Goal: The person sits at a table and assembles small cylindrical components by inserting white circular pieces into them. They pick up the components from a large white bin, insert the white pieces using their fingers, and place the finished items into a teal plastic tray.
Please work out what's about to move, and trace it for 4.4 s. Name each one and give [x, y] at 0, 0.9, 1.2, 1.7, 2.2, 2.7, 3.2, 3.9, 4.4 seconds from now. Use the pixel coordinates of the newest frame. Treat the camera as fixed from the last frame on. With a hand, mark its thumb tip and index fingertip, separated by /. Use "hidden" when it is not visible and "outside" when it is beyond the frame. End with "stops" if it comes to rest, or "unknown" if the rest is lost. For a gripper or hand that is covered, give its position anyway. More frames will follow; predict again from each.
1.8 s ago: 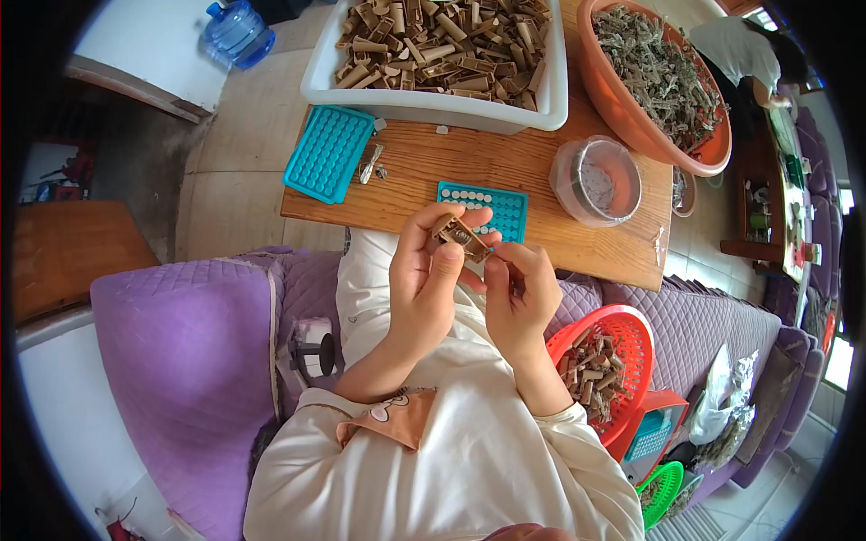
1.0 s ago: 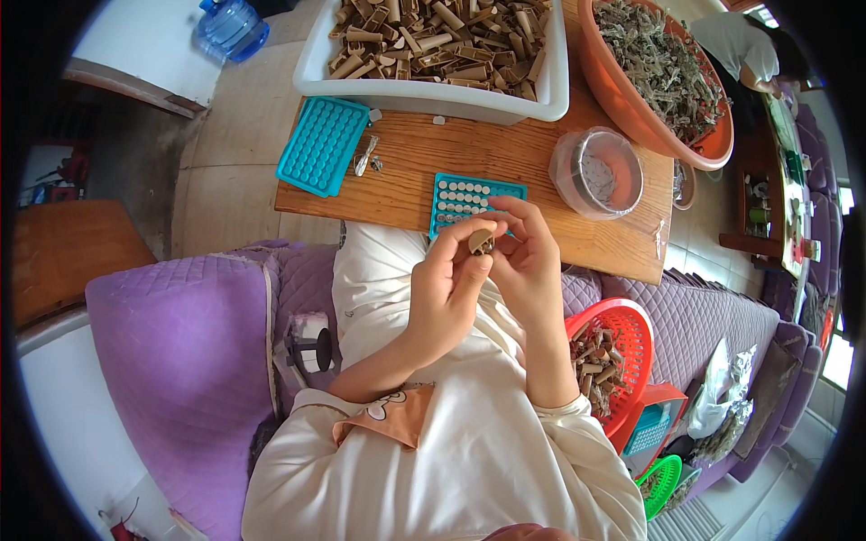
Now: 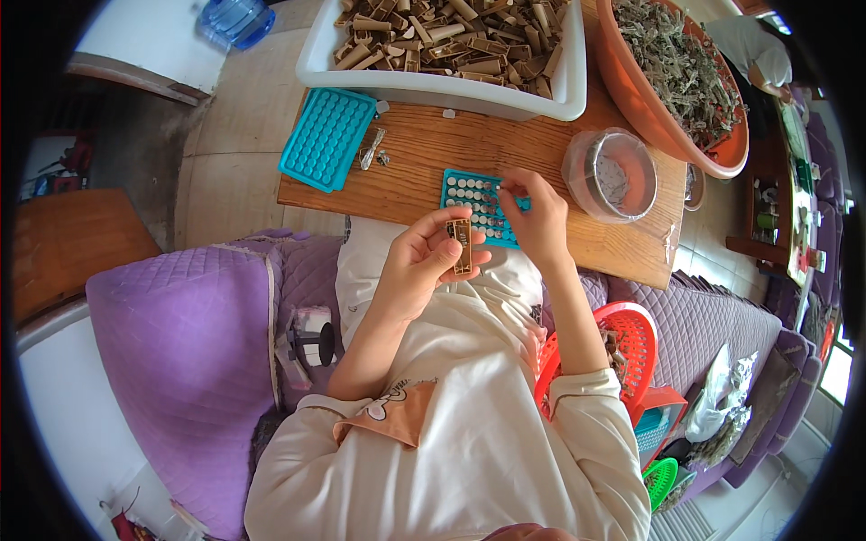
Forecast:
brown plastic half-cylinder shell: [460, 245] [449, 249] [454, 251] [473, 259] [459, 253] [457, 248] [477, 261] [478, 273] [483, 276]
left hand: [458, 238]/[464, 210] [449, 240]/[461, 225] [455, 242]/[465, 225] [477, 256]/[488, 238] [459, 240]/[474, 231] [460, 236]/[469, 221] [474, 268]/[483, 247] [489, 285]/[493, 266] [489, 286]/[502, 268]
right hand: [505, 193]/[507, 181] [507, 224]/[510, 209] [509, 228]/[517, 214] [491, 254]/[499, 254] [509, 232]/[515, 214] [504, 236]/[507, 221] [491, 266]/[501, 261] [495, 279]/[488, 239] [515, 34]/[521, 32]

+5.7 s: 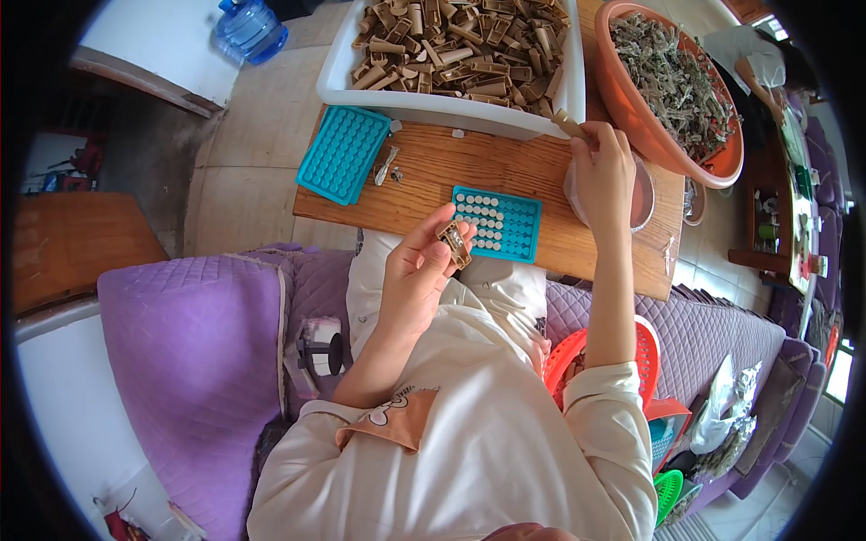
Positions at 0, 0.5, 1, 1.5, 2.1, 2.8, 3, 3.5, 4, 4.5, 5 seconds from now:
brown plastic half-cylinder shell: [455, 245] [442, 256] [464, 274] [444, 257] [420, 253] [424, 258] [430, 257] [437, 255] [479, 274] [490, 276] [507, 277]
brown plastic half-cylinder cover: [568, 126] [460, 261] [467, 284] [448, 262] [422, 258] [426, 262] [433, 261] [441, 259] [482, 277] [493, 279] [510, 279]
LED wire bundle with switch: hidden [409, 234] [410, 237] hidden hidden hidden hidden hidden [472, 322] [470, 337] hidden
left hand: [443, 243]/[450, 209] [450, 275]/[445, 230] [476, 292]/[468, 252] [443, 268]/[458, 234] [402, 254]/[432, 232] [404, 245]/[441, 239] [413, 242]/[448, 239] [421, 242]/[454, 235] [459, 251]/[495, 245] [477, 253]/[505, 253] [501, 253]/[518, 257]
right hand: [582, 138]/[588, 130] [456, 278]/[466, 256] [450, 293]/[452, 267] [530, 252]/[532, 239] [609, 182]/[605, 182] [610, 180]/[605, 169] [621, 178]/[618, 171] [640, 180]/[635, 175] [522, 259]/[519, 241] [517, 266]/[515, 257] [529, 261]/[528, 254]

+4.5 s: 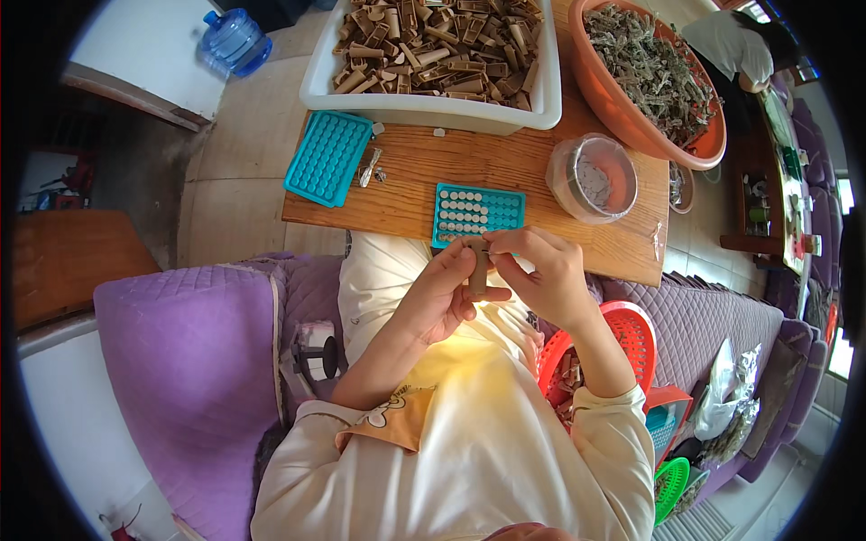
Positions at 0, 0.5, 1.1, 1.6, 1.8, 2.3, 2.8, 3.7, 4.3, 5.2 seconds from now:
brown plastic half-cylinder shell: [476, 268] [494, 268] [511, 301] hidden hidden hidden hidden hidden hidden hidden
brown plastic half-cylinder cover: [479, 270] [497, 271] [514, 302] hidden hidden hidden hidden hidden hidden hidden
brown plastic half-cylinder shell: hidden hidden hidden hidden hidden hidden hidden [494, 153] [454, 250] [420, 246]
LED wire bundle with switch: hidden hidden hidden hidden hidden hidden [735, 86] [530, 133] [545, 191] [480, 235]
small silver wire bundle: hidden hidden hidden hidden hidden hidden hidden hidden [540, 240] [455, 226]
left hand: [462, 245]/[490, 244] [486, 245]/[504, 248] [517, 278]/[531, 288] [465, 76]/[464, 65] [463, 62]/[464, 50] [447, 66]/[450, 57] [444, 53]/[449, 38] [541, 144]/[530, 119] [490, 247]/[481, 232] [447, 227]/[439, 226]
right hand: [502, 255]/[498, 246] [514, 250]/[513, 243] [525, 293]/[528, 280] [631, 354]/[632, 348] [632, 300]/[631, 295] [675, 74]/[693, 85] [758, 73]/[756, 71] [532, 151]/[539, 132] [575, 146]/[554, 138] [480, 245]/[478, 229]

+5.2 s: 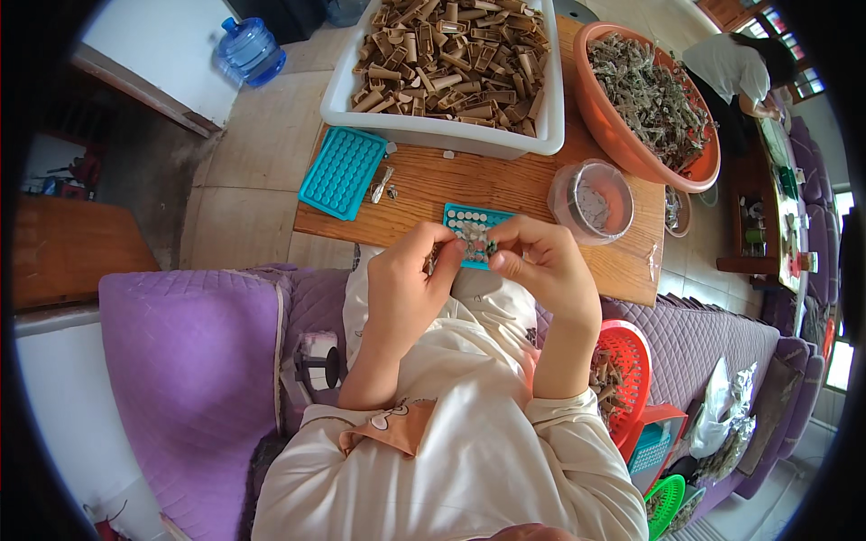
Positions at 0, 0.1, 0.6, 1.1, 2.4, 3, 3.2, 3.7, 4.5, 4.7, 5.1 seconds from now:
brown plastic half-cylinder shell: [432, 258] [433, 253] [444, 217] [444, 185] [474, 253] [466, 252] [464, 253] [466, 258] [473, 266] [466, 292] [451, 278]
LED wire bundle with switch: [487, 250] [488, 268] [499, 316] [525, 256] [482, 264] [493, 278] [489, 279] [478, 268] hidden hidden hidden
small silver wire bundle: [468, 239] [469, 233] [492, 207] [477, 182] stops
left hand: [458, 242]/[450, 241] [456, 239]/[450, 240] [464, 208]/[455, 211] [433, 167]/[456, 169] [476, 265]/[484, 223] [469, 255]/[468, 223] [465, 259]/[465, 226] [453, 247]/[469, 231] [476, 269]/[484, 255] [465, 282]/[472, 269] [451, 270]/[456, 253]
right hand: [488, 260]/[486, 245] [489, 282]/[486, 264] [504, 328]/[496, 309] [517, 266]/[522, 255] [487, 284]/[489, 266] [488, 275]/[497, 255] [491, 274]/[499, 251] [496, 280]/[497, 241] [482, 281]/[486, 254] [491, 276]/[490, 253] [496, 228]/[495, 213]

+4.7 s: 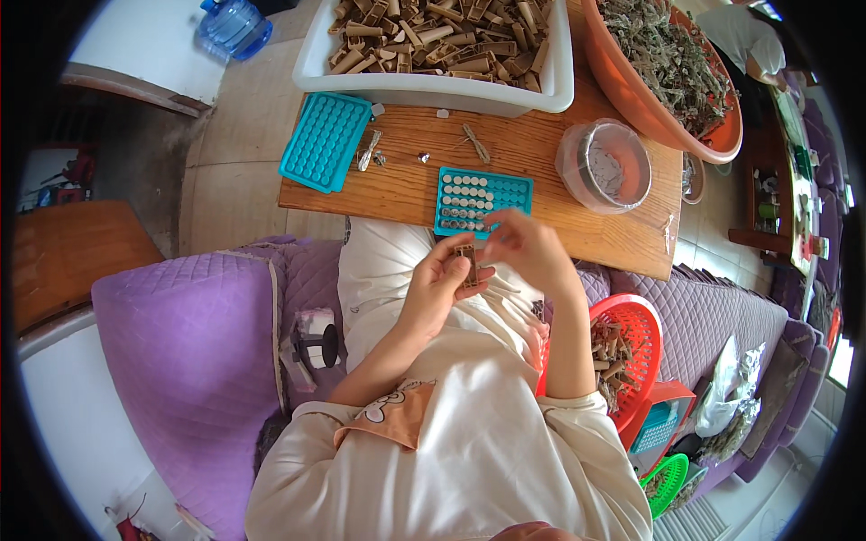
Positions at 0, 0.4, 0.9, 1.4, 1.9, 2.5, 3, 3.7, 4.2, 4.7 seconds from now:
brown plastic half-cylinder shell: [465, 265] [448, 251] [449, 253] [451, 255] [456, 254] [457, 259] [475, 262] [500, 278] [495, 274] [464, 255]
left hand: [464, 255]/[472, 239] [448, 243]/[454, 223] [448, 245]/[454, 224] [455, 249]/[463, 230] [458, 249]/[466, 230] [458, 248]/[470, 237] [474, 263]/[485, 243] [500, 289]/[509, 272] [497, 277]/[513, 266] [459, 243]/[476, 230]
right hand: [493, 248]/[492, 221] [499, 193]/[498, 177] [462, 245]/[464, 236] [496, 209]/[496, 194] [473, 251]/[476, 242] [494, 220]/[497, 204] [499, 255]/[506, 245] [510, 286]/[514, 258] [518, 114]/[522, 74] [510, 39]/[491, 25]

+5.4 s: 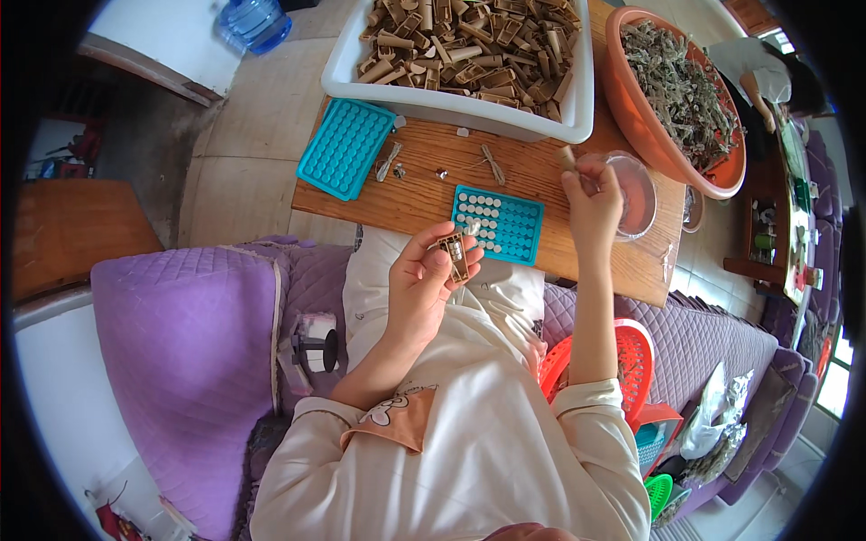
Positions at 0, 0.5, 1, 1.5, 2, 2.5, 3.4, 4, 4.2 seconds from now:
brown plastic half-cylinder shell: [453, 258] [453, 259] [456, 268] [462, 277] [467, 275] [491, 293] [446, 257] [471, 260] [478, 263]
brown plastic half-cylinder cover: [567, 160] [496, 250] [473, 270] [479, 279] [481, 277] [492, 302] [449, 260] [475, 262] [482, 265]
LED wire bundle with switch: [471, 227] [452, 218] [457, 226] [460, 230] [460, 226] [490, 243] [488, 266] [487, 281] [495, 293]
left hand: [442, 252]/[450, 224] [457, 272]/[450, 231] [468, 290]/[461, 245] [475, 303]/[465, 251] [477, 299]/[473, 248] [503, 324]/[502, 272] [430, 240]/[466, 235] [452, 245]/[477, 231] [455, 246]/[483, 233]
right hand: [569, 173]/[576, 167] [510, 264]/[511, 243] [481, 287]/[485, 269] [487, 299]/[490, 281] [478, 293]/[486, 274] [460, 304]/[473, 284] [617, 196]/[617, 192] [611, 185]/[609, 182] [619, 185]/[616, 184]

